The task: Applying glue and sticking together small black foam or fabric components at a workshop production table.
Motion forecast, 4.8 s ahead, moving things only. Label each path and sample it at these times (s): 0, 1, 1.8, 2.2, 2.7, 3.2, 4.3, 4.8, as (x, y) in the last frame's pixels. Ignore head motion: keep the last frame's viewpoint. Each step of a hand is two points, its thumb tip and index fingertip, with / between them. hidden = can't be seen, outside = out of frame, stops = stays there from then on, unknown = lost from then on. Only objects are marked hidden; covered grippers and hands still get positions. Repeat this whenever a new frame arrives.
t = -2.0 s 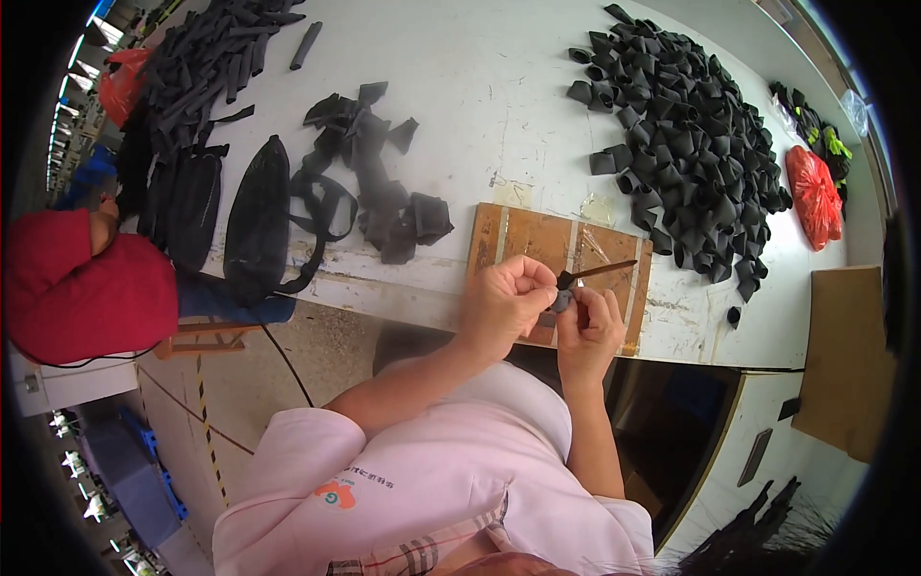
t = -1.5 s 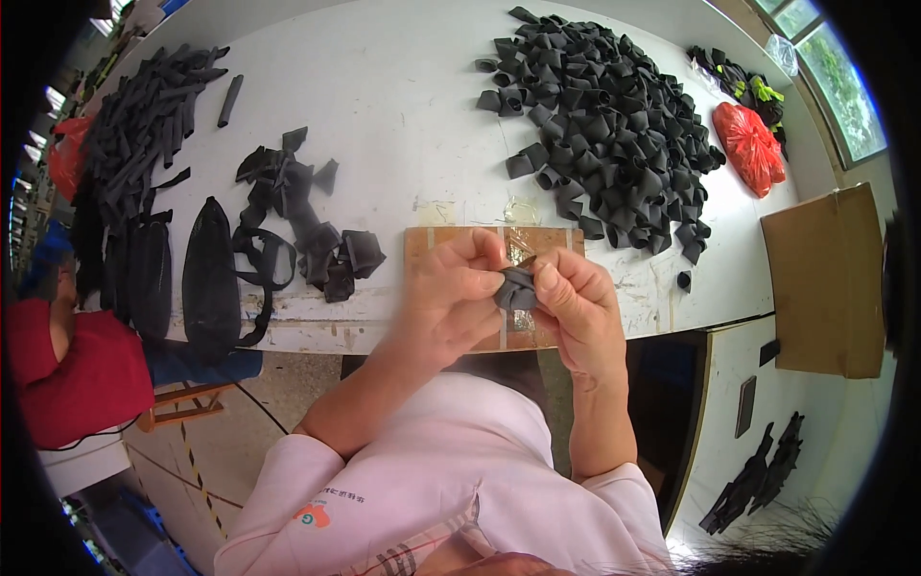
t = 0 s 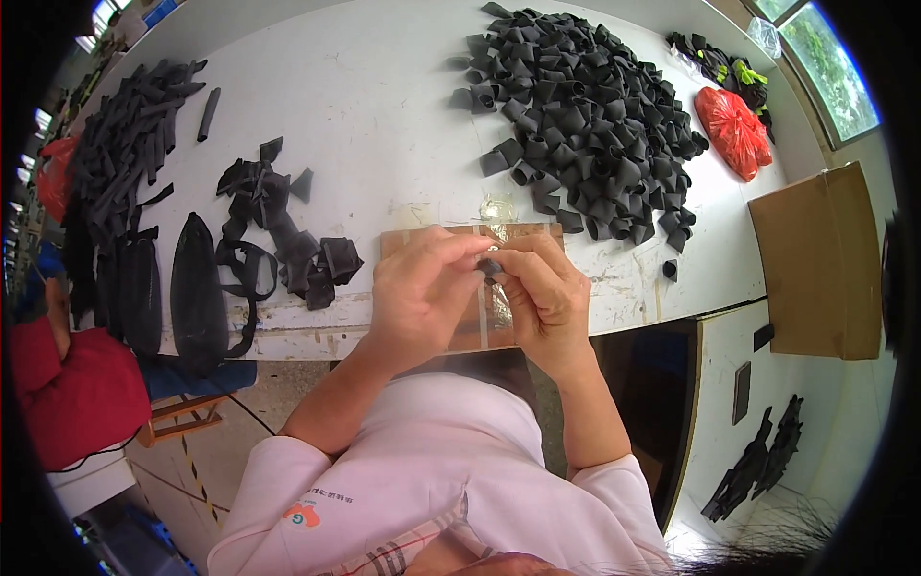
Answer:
small black fabric sleeve: (489, 268) (467, 264) (476, 267) (489, 265) (495, 251) hidden hidden hidden
small black fabric sleeve: hidden hidden hidden hidden hidden (347, 247) (410, 281) (436, 301)
left hand: (474, 274)/(484, 246) (439, 243)/(446, 232) (462, 260)/(463, 245) (487, 269)/(498, 254) (470, 261)/(473, 243) (351, 255)/(343, 250) (401, 297)/(401, 295) (419, 302)/(420, 285)
right hand: (503, 277)/(495, 258) (484, 294)/(501, 242) (488, 281)/(495, 272) (499, 279)/(501, 263) (519, 261)/(523, 266) (431, 320)/(428, 334) (418, 291)/(428, 277) (443, 302)/(447, 295)

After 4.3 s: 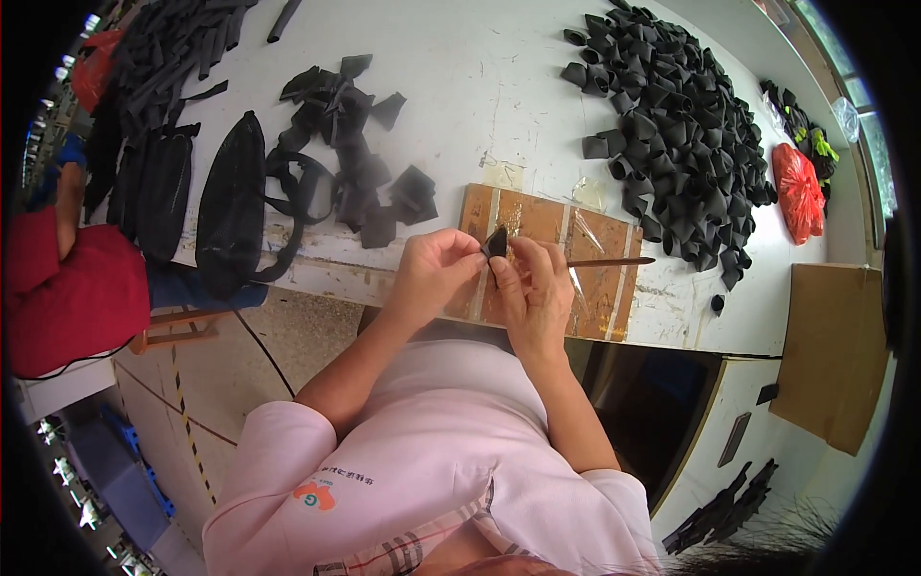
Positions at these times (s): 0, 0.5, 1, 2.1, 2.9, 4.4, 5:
small black fabric sleeve: (497, 245) (524, 274) (602, 291) (595, 241) (579, 274) hidden hidden
small black fabric sleeve: hidden hidden hidden hidden (442, 196) (502, 259) (504, 277)
left hand: (483, 259)/(482, 257) (510, 272)/(514, 254) (569, 270)/(583, 253) (570, 234)/(579, 223) (555, 292)/(556, 275) (496, 233)/(505, 221) (481, 247)/(490, 250)
right hand: (504, 257)/(518, 246) (529, 276)/(535, 270) (626, 279)/(609, 292) (608, 264)/(621, 256) (591, 291)/(572, 308) (516, 246)/(513, 246) (517, 259)/(514, 260)

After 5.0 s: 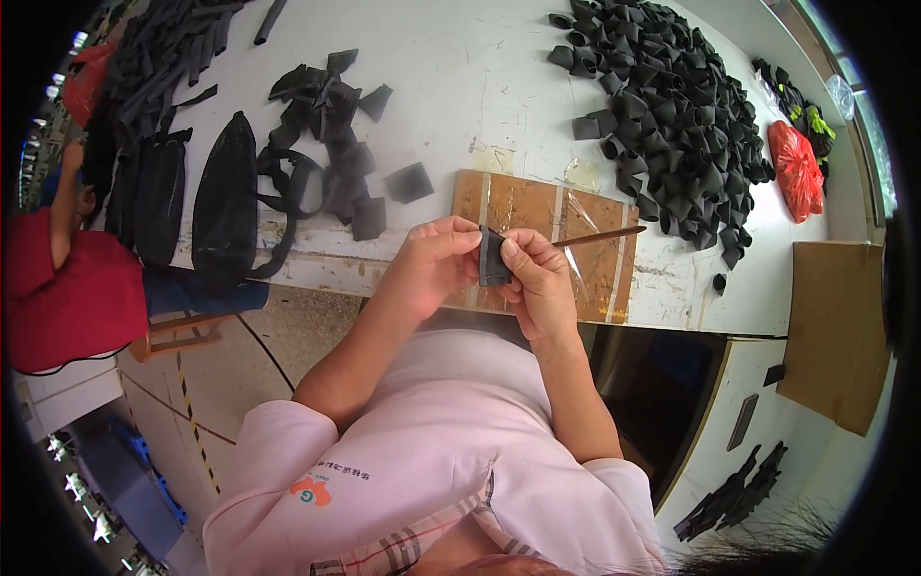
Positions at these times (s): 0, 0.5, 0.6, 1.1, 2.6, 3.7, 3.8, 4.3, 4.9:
small black fabric sleeve: (494, 258) (488, 240) (496, 247) (516, 272) (541, 233) (715, 279) stops
small black fabric sleeve: (409, 183) (409, 183) (409, 183) (409, 183) (409, 183) (516, 239) (531, 236) (514, 251) (502, 242)
left hand: (471, 231)/(480, 234) (484, 249)/(484, 248) (488, 256)/(487, 254) (513, 278)/(515, 258) (552, 205)/(559, 216) (485, 228)/(492, 221) (482, 226)/(495, 220) (490, 244)/(495, 244) (481, 248)/(483, 245)
right hand: (509, 241)/(506, 243) (495, 254)/(508, 241) (496, 257)/(505, 246) (532, 273)/(531, 274) (585, 246)/(601, 239) (509, 253)/(508, 257) (529, 249)/(516, 258) (518, 261)/(502, 266) (498, 265)/(510, 261)

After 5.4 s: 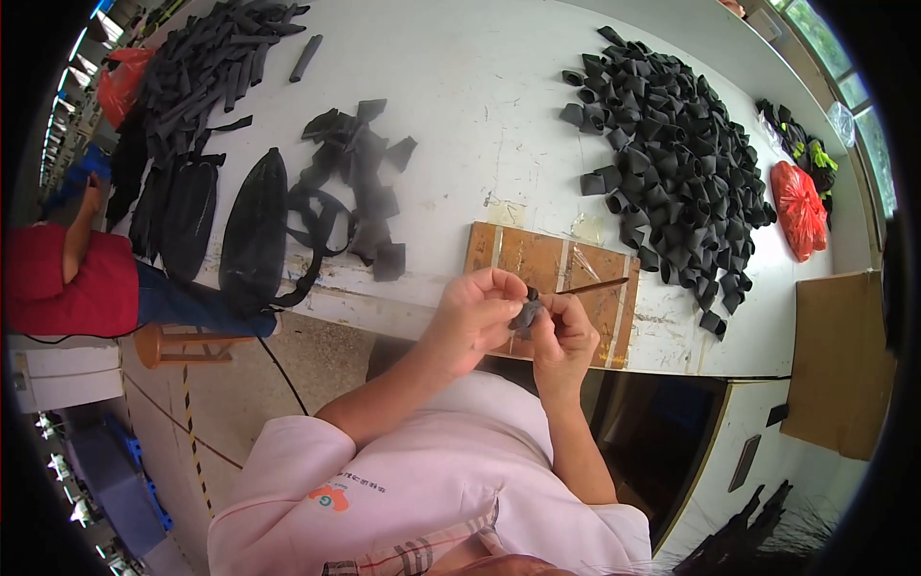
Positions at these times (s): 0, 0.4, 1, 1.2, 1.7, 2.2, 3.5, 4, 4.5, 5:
small black fabric sleeve: (527, 314) (570, 312) (616, 288) (590, 269) (597, 270) hidden hidden hidden hidden hidden
small black fabric sleeve: hidden hidden hidden hidden hidden hidden (514, 295) (523, 331) (509, 349) (535, 311)
bunch of flat black fabric pieces: (376, 230) (376, 230) (376, 230) (376, 230) (376, 230) (371, 224) (462, 248) stops
left hand: (513, 303)/(511, 291) (544, 294)/(553, 280) (601, 284)/(609, 271) (565, 253)/(571, 246) (512, 263)/(510, 251) (399, 216)/(378, 193) (494, 285)/(503, 283) (517, 315)/(520, 317) (501, 342)/(506, 338) (524, 319)/(526, 315)
right hand: (535, 311)/(534, 307) (587, 301)/(575, 321) (609, 291)/(625, 265) (580, 294)/(604, 275) (629, 282)/(634, 286) (599, 302)/(578, 306) (527, 302)/(521, 300) (536, 344)/(546, 297) (526, 357)/(520, 304) (536, 327)/(547, 315)

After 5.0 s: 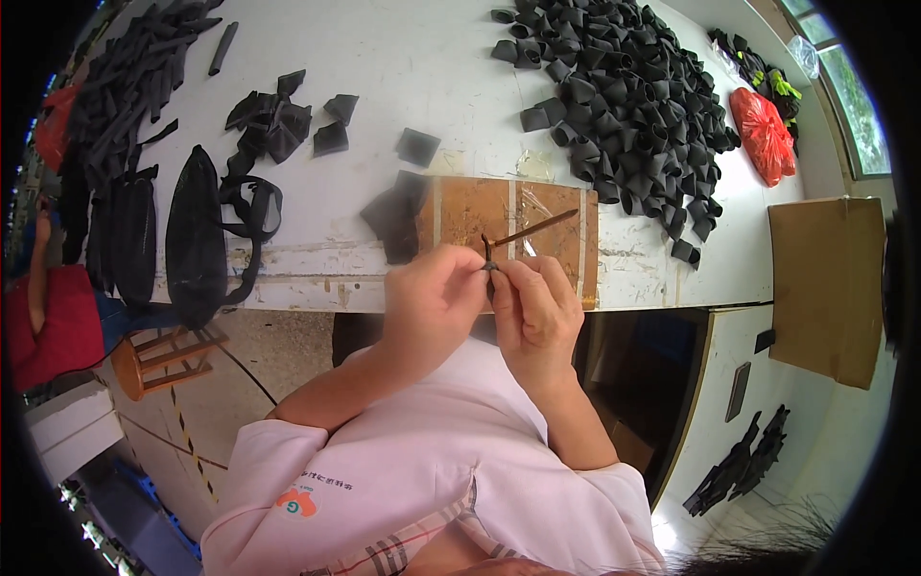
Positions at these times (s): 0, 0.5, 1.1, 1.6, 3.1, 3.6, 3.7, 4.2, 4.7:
small black fabric sleeve: (489, 265) (506, 276) (540, 225) (530, 212) hidden hidden hidden hidden hidden
small black fabric sleeve: (417, 147) (417, 147) (417, 147) (417, 147) (491, 251) (513, 307) (511, 308) (505, 254) (517, 254)
left hand: (479, 275)/(480, 270) (484, 260)/(492, 249) (545, 216)/(545, 165) (489, 184)/(504, 192) (465, 251)/(463, 249) (501, 282)/(506, 280) (498, 291)/(502, 285) (499, 263)/(493, 261) (501, 258)/(503, 235)
right hand: (493, 283)/(503, 268) (532, 268)/(522, 276) (564, 212)/(555, 215) (544, 240)/(564, 226) (504, 268)/(503, 254) (533, 286)/(520, 295) (529, 285)/(518, 295) (506, 268)/(519, 258) (531, 256)/(529, 254)

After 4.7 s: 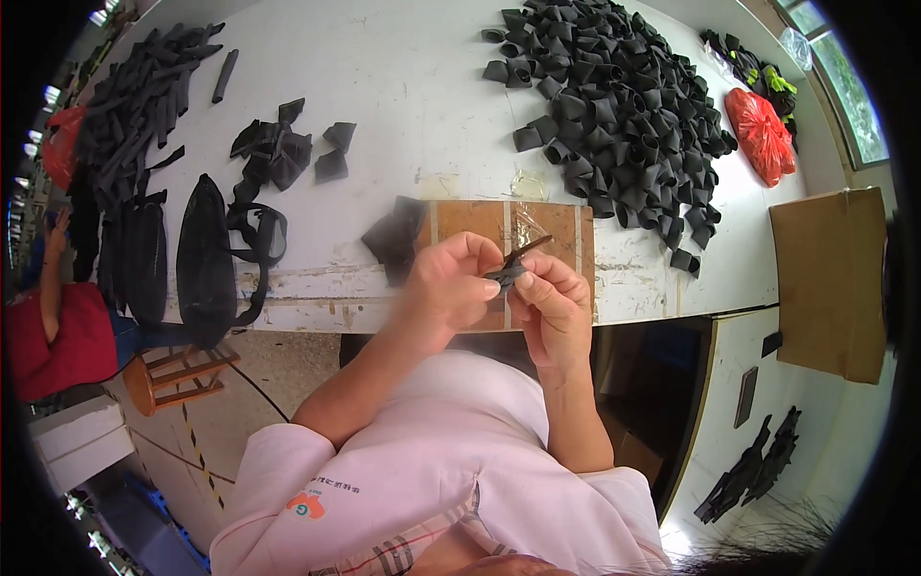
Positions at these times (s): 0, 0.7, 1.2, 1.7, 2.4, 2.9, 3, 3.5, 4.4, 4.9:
small black fabric sleeve: (507, 274) (525, 256) (508, 229) (513, 238) (537, 225) hidden hidden hidden hidden hidden
small black fabric sleeve: (331, 167) (331, 167) (331, 167) (331, 167) (331, 167) (335, 164) (347, 174) (481, 262) (525, 277) (521, 240)
left hand: (489, 279)/(491, 256) (503, 242)/(513, 210) (469, 207)/(483, 209) (509, 247)/(514, 229) (426, 193)/(436, 197) (338, 177)/(335, 170) (348, 180)/(346, 178) (470, 261)/(467, 257) (510, 284)/(505, 265) (486, 226)/(515, 216)
right hand: (520, 275)/(517, 274) (540, 230)/(533, 253) (520, 259)/(543, 241) (529, 259)/(540, 255) (555, 232)/(571, 238) (519, 276)/(519, 282) (478, 287)/(483, 290) (494, 276)/(495, 268) (547, 267)/(539, 288) (552, 220)/(535, 243)

